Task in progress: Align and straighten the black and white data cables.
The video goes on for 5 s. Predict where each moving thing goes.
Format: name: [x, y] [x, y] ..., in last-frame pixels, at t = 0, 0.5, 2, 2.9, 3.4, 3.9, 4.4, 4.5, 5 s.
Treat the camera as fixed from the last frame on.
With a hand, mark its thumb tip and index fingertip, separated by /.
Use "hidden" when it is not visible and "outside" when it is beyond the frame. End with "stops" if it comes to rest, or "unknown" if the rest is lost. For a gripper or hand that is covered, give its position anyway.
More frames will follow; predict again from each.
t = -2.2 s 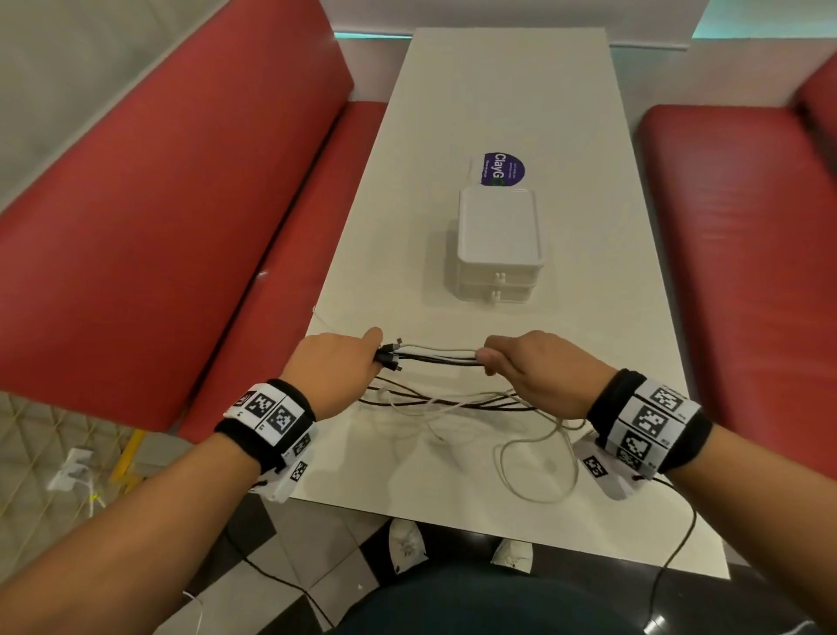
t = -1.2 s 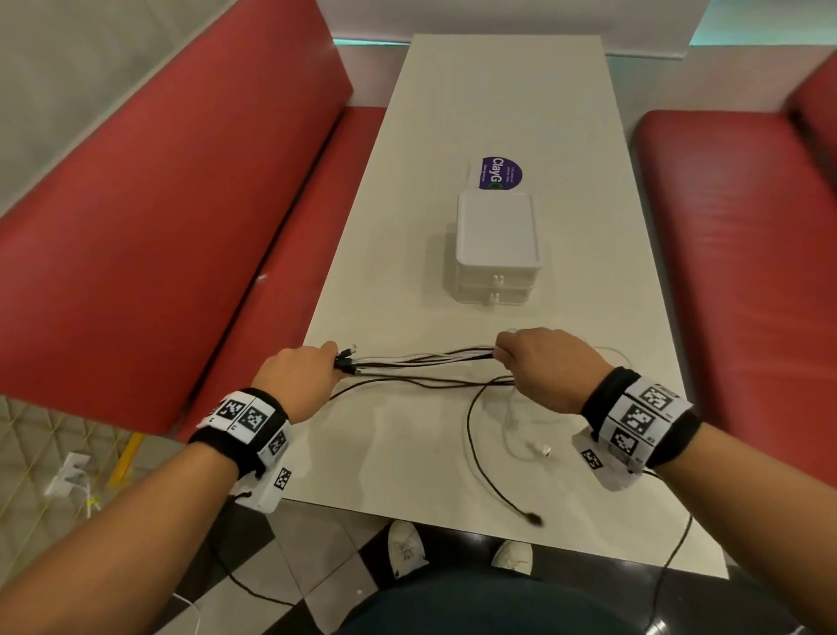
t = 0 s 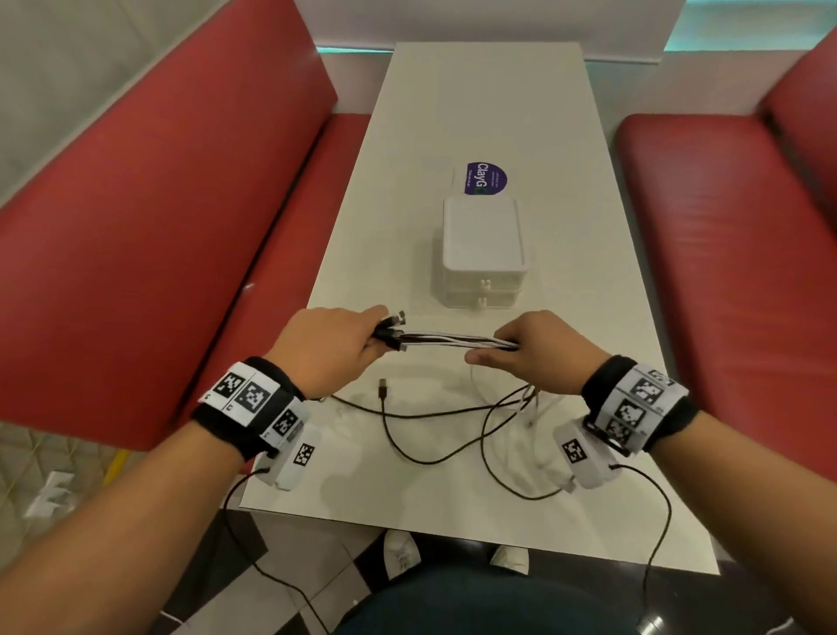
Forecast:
bundle of black and white data cables: [451, 342] [429, 347] [432, 337] [492, 308] [507, 343] [501, 356] [516, 317] [458, 370] [499, 384]
left hand: [389, 336]/[374, 328] [351, 347]/[332, 345] [343, 320]/[323, 331] [378, 334]/[363, 339] [446, 353]/[433, 359] [417, 329]/[410, 335] [430, 305]/[406, 319] [413, 295]/[389, 312] [410, 352]/[403, 352]
right hand: [468, 351]/[522, 363] [501, 342]/[510, 360] [492, 368]/[525, 378] [624, 292]/[647, 305] [585, 320]/[572, 285] [603, 323]/[599, 324] [411, 430]/[404, 375] [427, 389]/[451, 388] [563, 388]/[595, 400]

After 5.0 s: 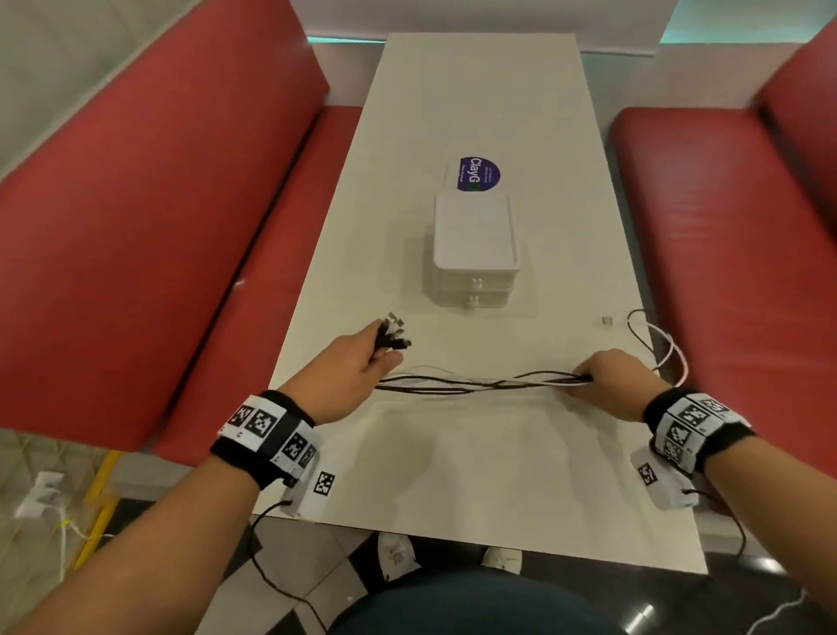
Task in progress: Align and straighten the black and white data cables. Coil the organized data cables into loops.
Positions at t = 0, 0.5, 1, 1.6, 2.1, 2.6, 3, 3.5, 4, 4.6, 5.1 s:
bundle of black and white data cables: [490, 385] [515, 397] [461, 391] [402, 394] [410, 399] [396, 405] [420, 370] [411, 355] [395, 339] [402, 352] [396, 346]
left hand: [400, 353]/[393, 354] [404, 375]/[393, 375] [442, 364]/[440, 361] [417, 327]/[423, 347] [406, 322]/[380, 339] [367, 285]/[358, 310] [428, 447]/[412, 381] [441, 376]/[430, 393] [409, 336]/[442, 335] [399, 328]/[432, 333] [409, 323]/[421, 329]
right hand: [556, 388]/[587, 400] [629, 412]/[676, 434] [437, 440]/[427, 360] [403, 415]/[405, 408] [404, 410]/[431, 429] [408, 427]/[424, 418] [425, 360]/[425, 360] [413, 328]/[455, 318] [432, 313]/[420, 317] [417, 329]/[424, 340] [427, 349]/[437, 325]

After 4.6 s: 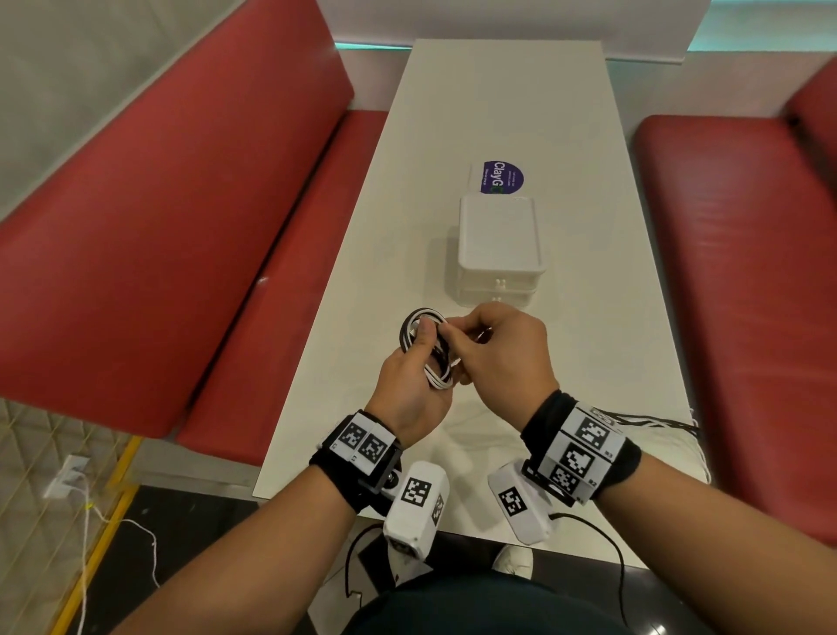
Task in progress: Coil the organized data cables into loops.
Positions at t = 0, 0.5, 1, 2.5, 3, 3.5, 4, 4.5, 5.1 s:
bundle of black and white data cables: [428, 347] [423, 341] [403, 337] [437, 392] [422, 363] [420, 347] [416, 340] [392, 318] [439, 392]
left hand: [426, 324]/[456, 330] [435, 319]/[447, 325] [409, 307]/[412, 319] [464, 398]/[467, 397] [432, 326]/[446, 370] [408, 309]/[451, 328] [404, 305]/[438, 329] [401, 289]/[405, 309] [414, 320]/[471, 389]
right hand: [444, 324]/[451, 335] [453, 345]/[464, 321] [440, 392]/[455, 393] [433, 349]/[428, 352] [447, 321]/[434, 306] [454, 339]/[450, 329] [434, 338]/[460, 356] [434, 403]/[444, 394] [438, 355]/[424, 348]

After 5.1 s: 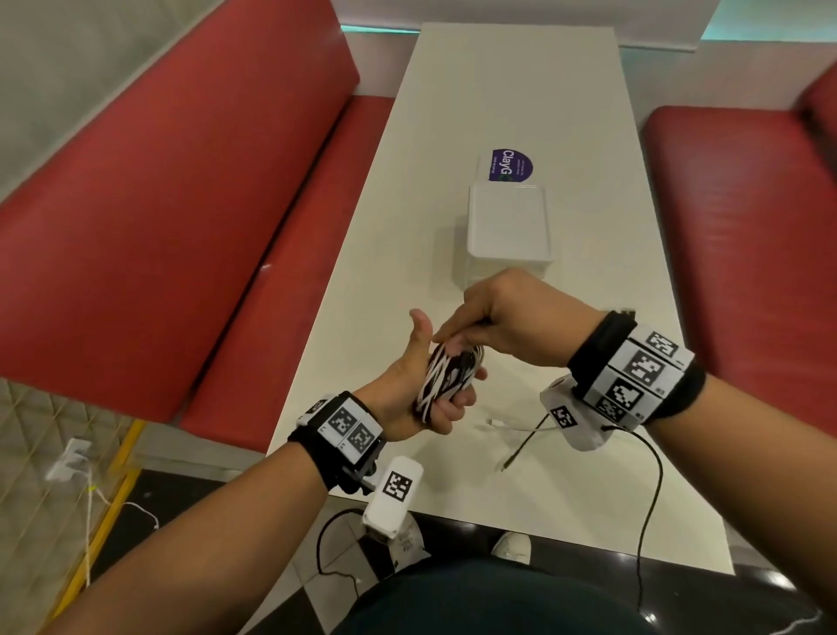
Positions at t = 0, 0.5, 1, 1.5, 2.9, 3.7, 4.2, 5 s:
bundle of black and white data cables: [449, 380] [450, 382] [447, 368] [445, 370] [440, 324] [418, 329] [460, 355] [427, 303]
left hand: [425, 307]/[480, 378] [481, 375]/[480, 384] [475, 345]/[491, 368] [456, 323]/[487, 372] [428, 285]/[482, 290] [412, 281]/[445, 313] [495, 371]/[502, 343] [434, 281]/[452, 283]
right hand: [449, 342]/[434, 336] [448, 333]/[428, 333] [451, 328]/[441, 343] [457, 323]/[447, 346] [460, 302]/[476, 312] [487, 290]/[493, 311] [448, 286]/[438, 303] [425, 350]/[448, 332]

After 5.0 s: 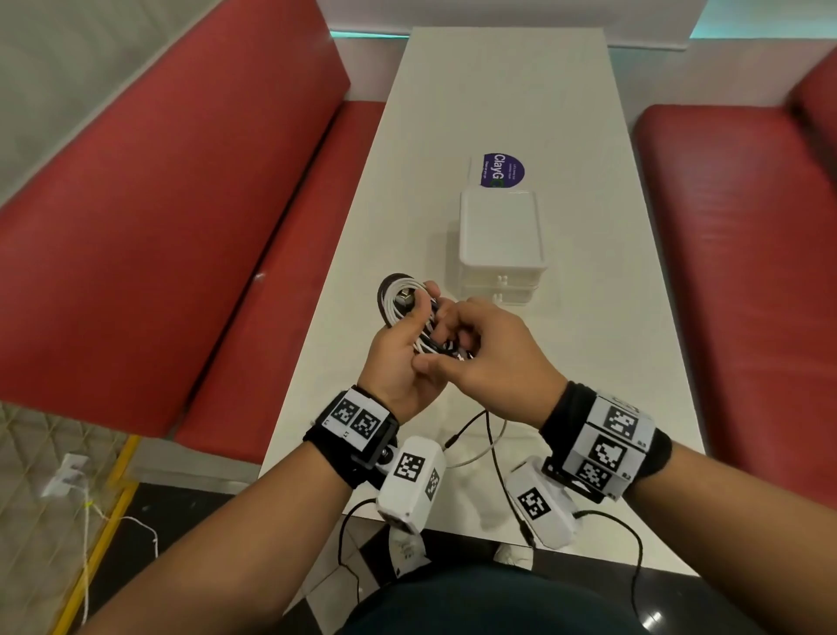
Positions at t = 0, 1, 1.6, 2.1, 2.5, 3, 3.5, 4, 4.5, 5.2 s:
bundle of black and white data cables: [417, 317] [384, 296] [309, 288] [396, 294] [354, 284] [400, 297] [451, 379] [462, 380] [443, 353] [439, 336]
left hand: [424, 293]/[442, 295] [402, 261]/[410, 284] [334, 269]/[328, 288] [415, 264]/[418, 284] [361, 243]/[377, 265] [432, 278]/[422, 304] [432, 293]/[484, 367] [486, 389]/[506, 387] [451, 314]/[488, 326] [436, 296]/[470, 310]
right hand: [417, 364]/[439, 346] [433, 385]/[448, 396] [521, 378]/[550, 376] [428, 369]/[427, 304] [439, 356]/[444, 368] [435, 397]/[432, 395] [443, 334]/[427, 329] [450, 330]/[452, 319] [484, 300]/[477, 301] [447, 308]/[502, 290]

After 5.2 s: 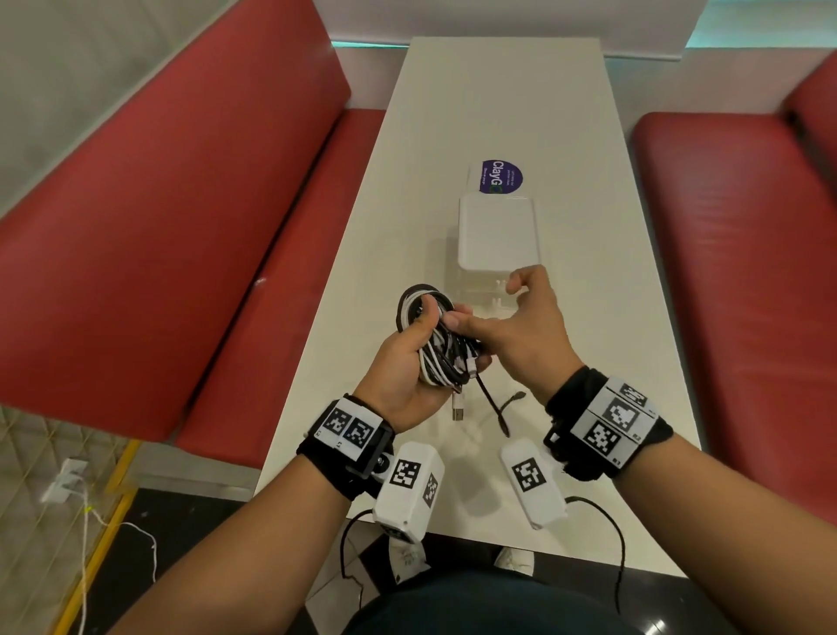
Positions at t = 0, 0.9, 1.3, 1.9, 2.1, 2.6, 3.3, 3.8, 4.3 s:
bundle of black and white data cables: [438, 339] [438, 361] [458, 379] [416, 353] [415, 356] [431, 370] [437, 358] [436, 354] [443, 357]
left hand: [435, 301]/[468, 314] [448, 291]/[462, 354] [500, 368]/[498, 380] [420, 315]/[452, 329] [416, 318]/[451, 328] [467, 368]/[464, 363] [434, 385]/[444, 374] [420, 363]/[431, 328] [422, 364]/[429, 345]
right hand: [446, 312]/[500, 294] [453, 340]/[444, 336] [450, 333]/[454, 325] [446, 336]/[443, 332] [432, 345]/[446, 338] [400, 298]/[411, 327] [409, 317]/[429, 332] [438, 379]/[446, 365] [454, 367]/[458, 363]

